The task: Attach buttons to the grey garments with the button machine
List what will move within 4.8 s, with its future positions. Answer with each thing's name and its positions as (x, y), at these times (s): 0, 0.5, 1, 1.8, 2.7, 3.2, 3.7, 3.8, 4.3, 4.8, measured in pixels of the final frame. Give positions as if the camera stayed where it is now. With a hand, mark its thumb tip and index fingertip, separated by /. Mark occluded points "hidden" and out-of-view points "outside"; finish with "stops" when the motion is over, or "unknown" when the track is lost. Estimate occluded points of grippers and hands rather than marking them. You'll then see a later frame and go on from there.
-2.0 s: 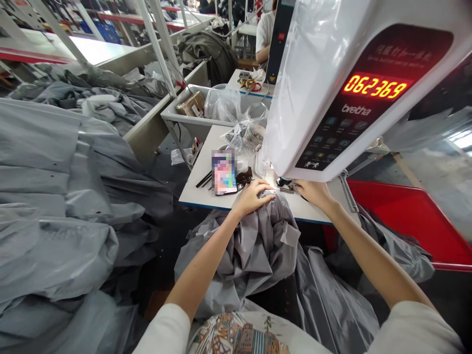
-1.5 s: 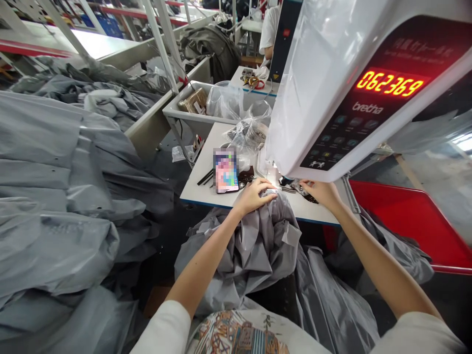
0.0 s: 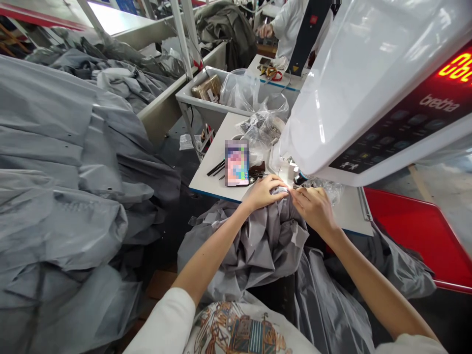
grey garment: (254, 246) (255, 246) (254, 246) (253, 248) (253, 252) (254, 255) (264, 246) (266, 245) (278, 252) outside
left hand: (286, 194)/(287, 188) (287, 194)/(288, 188) (287, 194)/(288, 188) (287, 195)/(287, 188) (286, 196)/(286, 189) (286, 196)/(287, 189) (282, 188)/(279, 186) (280, 188)/(270, 193) (285, 199)/(268, 203) outside
right hand: (295, 196)/(287, 192) (293, 189)/(292, 191) (290, 190)/(289, 190) (294, 191)/(293, 191) (297, 192)/(293, 191) (296, 192)/(293, 191) (298, 197)/(298, 201) (300, 196)/(300, 201) (305, 208)/(302, 211) outside

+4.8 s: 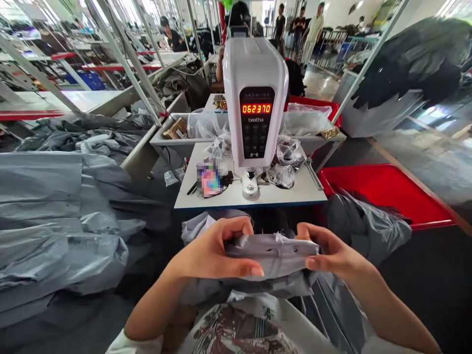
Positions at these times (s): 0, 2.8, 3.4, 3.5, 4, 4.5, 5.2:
grey garment: (262, 264) (215, 262) (231, 255) (224, 259) (213, 261) (224, 266) (217, 251)
left hand: (264, 266)/(242, 248) (230, 236)/(228, 233) (211, 245)/(218, 245) (202, 268)/(207, 264) (160, 276)/(131, 257) (240, 262)/(232, 263) (205, 177)/(180, 206)
right hand: (308, 259)/(312, 247) (232, 265)/(227, 252) (241, 260)/(247, 249) unknown

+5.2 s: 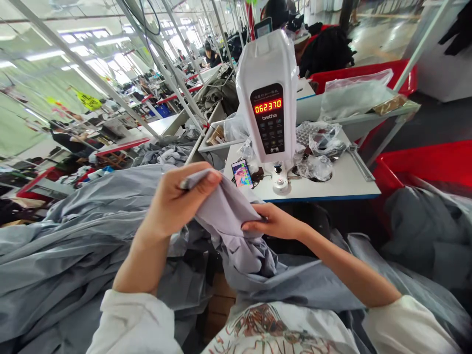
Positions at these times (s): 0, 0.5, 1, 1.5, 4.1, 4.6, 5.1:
grey garment: (236, 231) (197, 237) (274, 274) (284, 247) hidden outside (401, 347)
grey garment: (347, 285) (347, 285) (347, 285) (347, 285) outside outside hidden
right hand: (245, 228)/(249, 223) (309, 221)/(302, 222) (374, 260)/(347, 256) (342, 232)/(348, 210) unknown

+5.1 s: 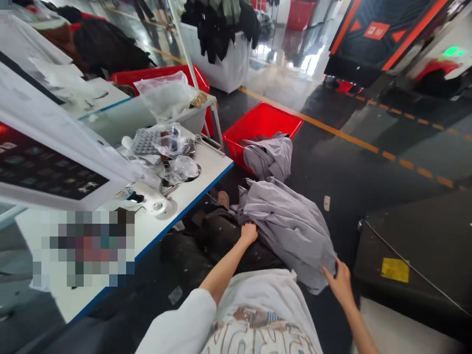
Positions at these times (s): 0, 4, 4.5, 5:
grey garment: hidden outside (189, 302) (224, 260)
left hand: (257, 231)/(256, 226) (148, 343)/(161, 314) (170, 344)/(159, 331) (219, 290)/(216, 288)

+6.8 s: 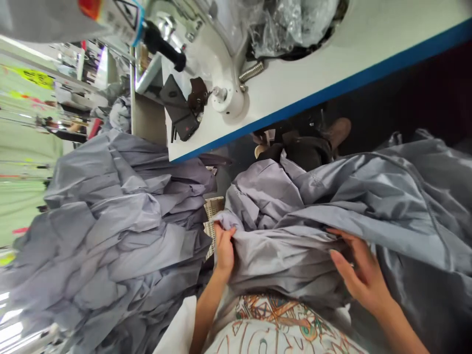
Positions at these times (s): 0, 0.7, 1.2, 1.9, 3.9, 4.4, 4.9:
grey garment: (310, 221) (256, 238) (275, 229) (267, 223) (237, 266) (252, 268) (275, 253)
right hand: (333, 252)/(329, 231) (290, 227)/(286, 212) (308, 193)/(307, 175) (267, 260)/(266, 262) unknown

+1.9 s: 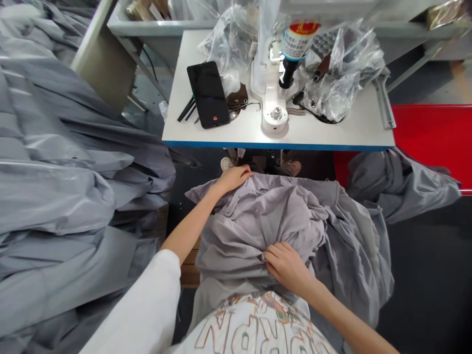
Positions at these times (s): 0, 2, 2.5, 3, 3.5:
grey garment: (269, 226) (281, 256) (298, 254) (286, 248) (298, 237)
left hand: (252, 174)/(250, 175) (180, 350)/(176, 339) (255, 237)/(258, 226) (299, 238)/(306, 236) (309, 244)/(326, 204)

